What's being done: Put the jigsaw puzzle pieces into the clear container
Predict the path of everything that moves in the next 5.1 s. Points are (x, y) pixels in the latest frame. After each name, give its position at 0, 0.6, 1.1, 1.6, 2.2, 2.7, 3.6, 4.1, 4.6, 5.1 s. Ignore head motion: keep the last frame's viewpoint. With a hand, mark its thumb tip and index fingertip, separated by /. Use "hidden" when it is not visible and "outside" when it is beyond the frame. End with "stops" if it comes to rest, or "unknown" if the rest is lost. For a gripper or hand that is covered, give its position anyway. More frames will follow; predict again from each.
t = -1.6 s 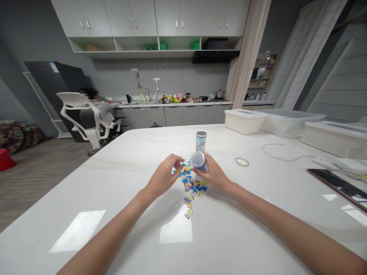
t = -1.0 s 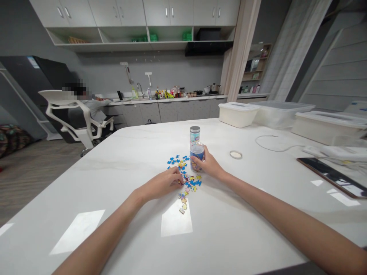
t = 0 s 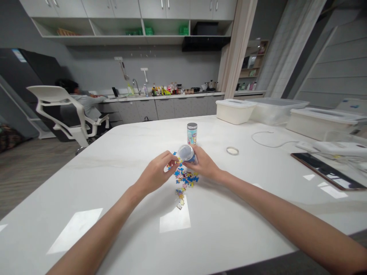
clear container with blue label: (188, 155) (193, 154) (184, 160) (186, 158) (193, 155) (187, 157) (191, 155) (191, 156) (184, 162) (190, 157)
yellowish jigsaw puzzle piece: (179, 206) (179, 206) (179, 206) (179, 206) (181, 195) (174, 158) hidden hidden hidden hidden
left hand: (177, 164)/(178, 166) (179, 182)/(176, 183) (175, 159)/(177, 162) (182, 181)/(179, 183) (177, 195)/(178, 197) (174, 158)/(175, 160) (180, 189)/(180, 186) (181, 172)/(182, 174) (179, 164)/(179, 166) (177, 178)/(176, 178)
right hand: (184, 163)/(184, 149) (189, 154)/(191, 145) (180, 172)/(178, 155) (182, 167)/(181, 151) (188, 157)/(190, 147) (183, 165)/(183, 150) (187, 158)/(188, 147) (187, 159)/(188, 148) (181, 173)/(179, 155) (186, 160)/(186, 149)

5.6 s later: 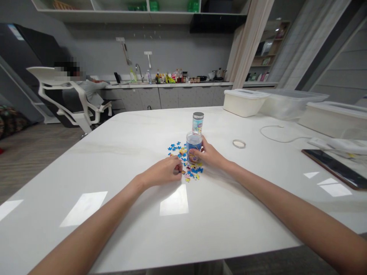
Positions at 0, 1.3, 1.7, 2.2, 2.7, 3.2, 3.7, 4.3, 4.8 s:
clear container with blue label: (194, 147) (190, 147) (194, 147) (192, 147) (186, 150) (185, 149) (188, 147) (198, 143) (194, 144)
left hand: (178, 173)/(181, 173) (172, 143)/(175, 141) (179, 166)/(179, 167) (175, 146)/(176, 148) (177, 143)/(179, 146) (180, 148)/(181, 149) (180, 147)/(183, 144) (176, 167)/(174, 169) (182, 153)/(181, 156)
right hand: (190, 150)/(191, 140) (186, 156)/(187, 141) (189, 151)/(191, 140) (189, 152)/(189, 141) (182, 163)/(182, 143) (179, 163)/(179, 143) (182, 158)/(183, 140) (193, 145)/(198, 137) (190, 151)/(192, 140)

